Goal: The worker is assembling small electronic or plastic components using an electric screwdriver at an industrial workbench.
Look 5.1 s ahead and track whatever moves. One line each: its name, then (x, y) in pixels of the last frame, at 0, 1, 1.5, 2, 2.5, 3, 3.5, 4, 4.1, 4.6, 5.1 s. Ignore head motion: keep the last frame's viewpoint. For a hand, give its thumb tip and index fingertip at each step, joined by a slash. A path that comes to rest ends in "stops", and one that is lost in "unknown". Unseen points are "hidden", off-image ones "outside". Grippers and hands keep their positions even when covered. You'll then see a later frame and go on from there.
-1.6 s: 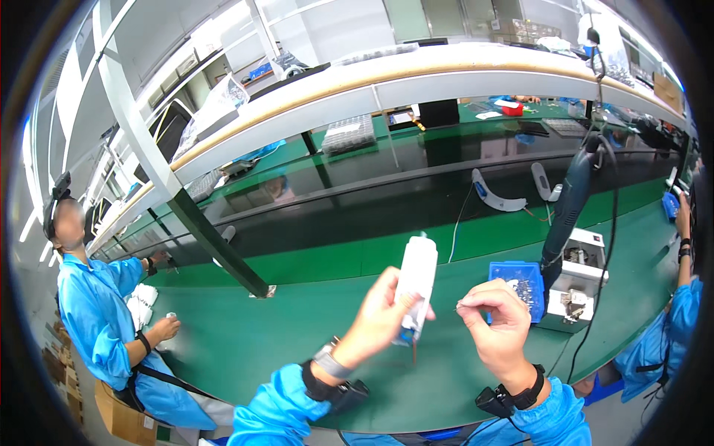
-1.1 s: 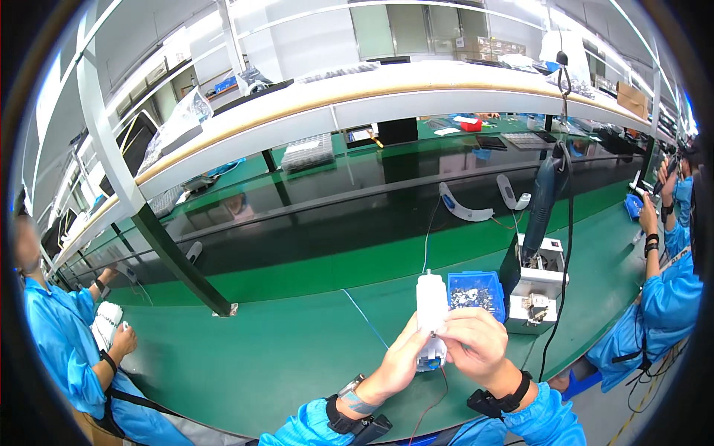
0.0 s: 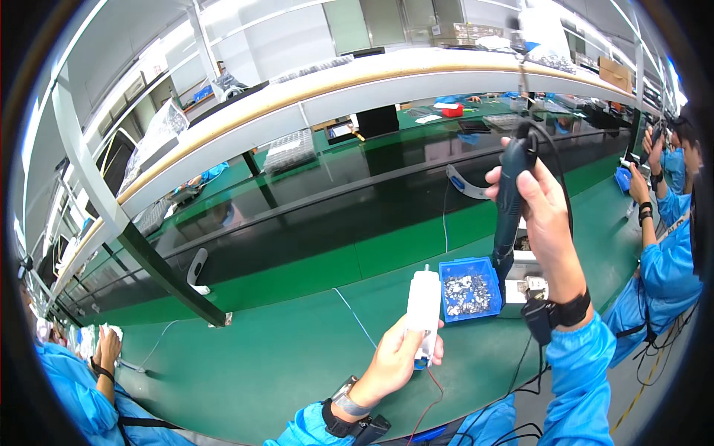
dark electric screwdriver: (511, 201) (571, 267) (556, 241) (517, 246) (515, 247) (533, 264) (579, 256) (576, 269) (573, 268) (568, 258) (584, 260)
white curved plastic housing with wires: (423, 314) (441, 301) (429, 319) (429, 322) (430, 321) (435, 321) (436, 312) (440, 303) (439, 302) (432, 310) (431, 321)
left hand: (419, 326)/(439, 324) (422, 325)/(442, 320) (427, 329)/(448, 325) (434, 323)/(452, 323) (436, 325)/(454, 325) (439, 327)/(457, 331) (437, 328)/(451, 319) (436, 327)/(445, 314) (436, 328)/(445, 315) (438, 325)/(447, 314) (453, 342)/(456, 321)
right hand: (527, 175)/(512, 146) (554, 256)/(562, 244) (602, 224)/(531, 202) (595, 233)/(460, 234) (592, 238)/(456, 232) (605, 264)/(471, 249) (614, 267)/(567, 231) (604, 281)/(564, 244) (602, 279)/(562, 243) (594, 263)/(556, 236) (653, 248)/(573, 217)

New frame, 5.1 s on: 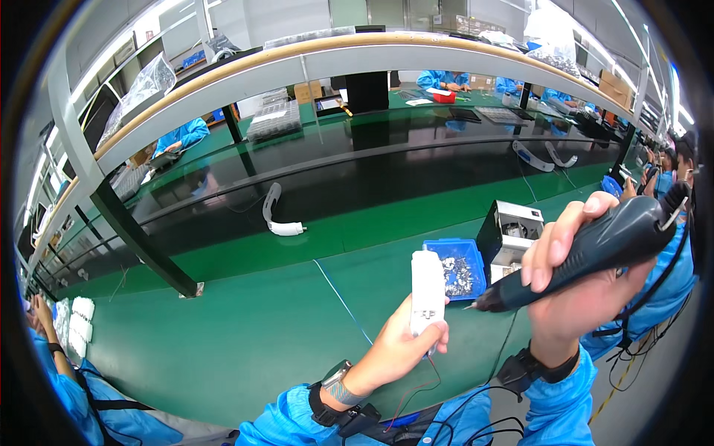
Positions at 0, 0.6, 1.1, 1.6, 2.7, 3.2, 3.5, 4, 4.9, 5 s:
dark electric screwdriver: (580, 251) (539, 243) (531, 251) (539, 216) (527, 168) stops
white curved plastic housing with wires: (427, 297) (424, 294) (432, 293) (356, 234) (306, 210) (349, 196) stops
white curved plastic housing with wires: hidden hidden (157, 227) (157, 227) (157, 227) (157, 227) (157, 227) (214, 206) (368, 241) (398, 268)
left hand: (443, 324)/(445, 302) (446, 325)/(447, 298) (449, 331)/(451, 308) (348, 251)/(348, 238) (338, 253)/(336, 250) (296, 239)/(301, 239) (253, 251)/(253, 243) (208, 249)/(207, 237) (340, 256)/(341, 253) (376, 274)/(375, 269)
right hand: (657, 241)/(585, 199) (617, 232)/(520, 203) (612, 238)/(478, 230) (574, 205)/(543, 169) (441, 281)/(442, 278) (443, 259)/(445, 258) (441, 261)/(441, 253) (440, 265)/(440, 262) (421, 282)/(428, 278) (411, 294)/(420, 287)

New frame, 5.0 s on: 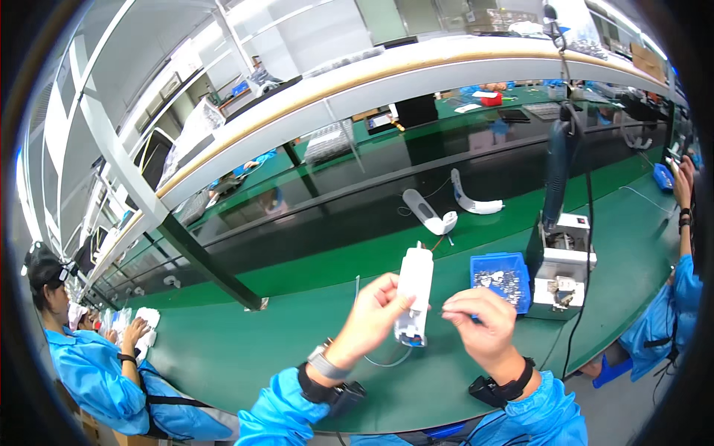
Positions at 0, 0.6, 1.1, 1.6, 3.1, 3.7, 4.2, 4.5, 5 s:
dark electric screwdriver: (557, 173) (557, 173) (557, 173) (584, 218) (602, 268) (587, 233) (541, 245) (540, 248) (548, 259)
white curved plastic housing with wires: (414, 293) (440, 294) (429, 294) (468, 303) (467, 292) (458, 313) (447, 323) (449, 319) (456, 320)
left hand: (413, 293)/(414, 288) (435, 311)/(445, 289) (433, 310)/(453, 303) (462, 320)/(479, 315) (454, 319)/(475, 318) (463, 323)/(484, 325) (464, 322)/(482, 322) (466, 319)/(483, 322) (470, 318)/(488, 321)
right hand: (444, 312)/(450, 306) (451, 324)/(453, 318) (466, 321)/(464, 310) (573, 195)/(564, 187) (586, 256)/(594, 243) (634, 214)/(558, 189) (609, 222)/(477, 230) (603, 238)/(470, 244) (614, 246)/(474, 254)

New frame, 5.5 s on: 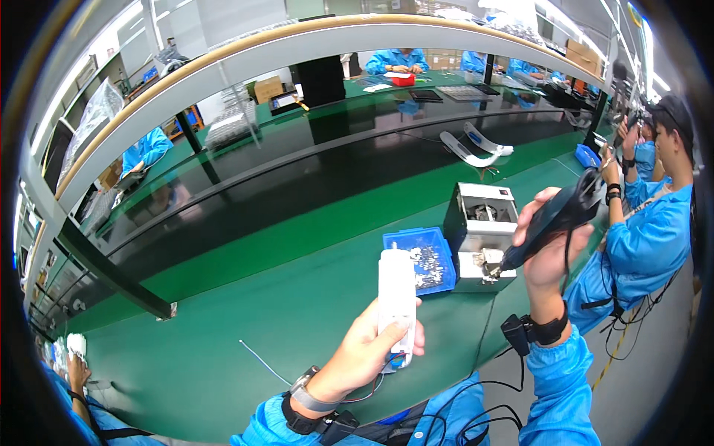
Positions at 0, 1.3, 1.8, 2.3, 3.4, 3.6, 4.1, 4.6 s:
dark electric screwdriver: (552, 223) (524, 256) (498, 268) (477, 271) (473, 119) stops
white curved plastic housing with wires: (397, 303) (386, 307) (380, 305) (373, 301) (282, 201) stops
left hand: (408, 320)/(418, 304) (417, 329)/(420, 300) (413, 327)/(416, 296) (414, 329)/(416, 303) (270, 241)/(259, 222) (306, 275)/(309, 264) (316, 275)/(323, 270) (317, 278)/(324, 273)
right hand: (597, 232)/(537, 195) (618, 225)/(519, 202) (604, 246)/(492, 219) (585, 252)/(450, 231) (423, 283)/(421, 278) (416, 282)/(414, 275) (417, 267)/(412, 266) (358, 272)/(351, 269)

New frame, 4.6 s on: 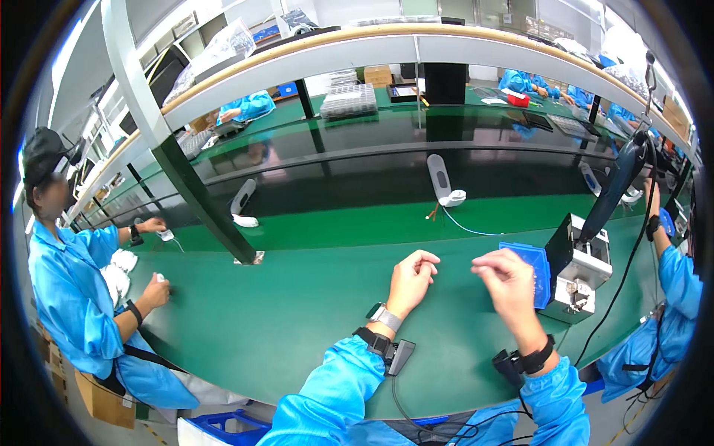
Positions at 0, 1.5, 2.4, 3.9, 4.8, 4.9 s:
white curved plastic housing with wires: (241, 205) (241, 205) (241, 205) (432, 254) (512, 273) (506, 273)
left hand: (427, 265)/(435, 263) (425, 267)/(434, 264) (423, 266)/(432, 262) (413, 240)/(432, 240) (492, 290)/(496, 266) (488, 290)/(496, 269)
right hand: (480, 268)/(475, 263) (436, 287)/(428, 283) (431, 290)/(427, 287) (470, 300)/(474, 297) (507, 303)/(513, 294) (505, 303)/(511, 293)

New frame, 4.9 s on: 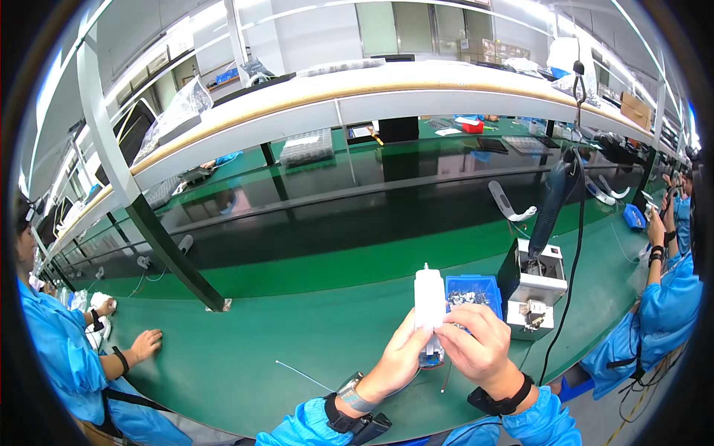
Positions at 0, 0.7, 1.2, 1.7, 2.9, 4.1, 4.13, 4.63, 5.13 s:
dark electric screwdriver: (553, 204) (561, 246) (578, 291) (569, 281) (523, 264) (584, 280) (588, 282) (580, 292) (570, 284)
white curved plastic housing with wires: (430, 311) (458, 313) (469, 304) (460, 311) (442, 324) (453, 319) (459, 316) (477, 307) (464, 320)
left hand: (428, 324)/(437, 303) (434, 326)/(445, 310) (434, 325)/(447, 314) (429, 326)/(443, 311) (441, 328)/(458, 318) (443, 337)/(454, 323) (444, 337)/(455, 322) (448, 341)/(455, 325) (452, 342)/(460, 329)
right hand: (443, 335)/(446, 326) (554, 224)/(541, 197) (564, 278)/(571, 266) (554, 270)/(559, 262) (603, 252)/(484, 239) (633, 280)/(582, 249) (631, 285)/(584, 253) (604, 307)/(569, 272) (600, 281)/(562, 265)

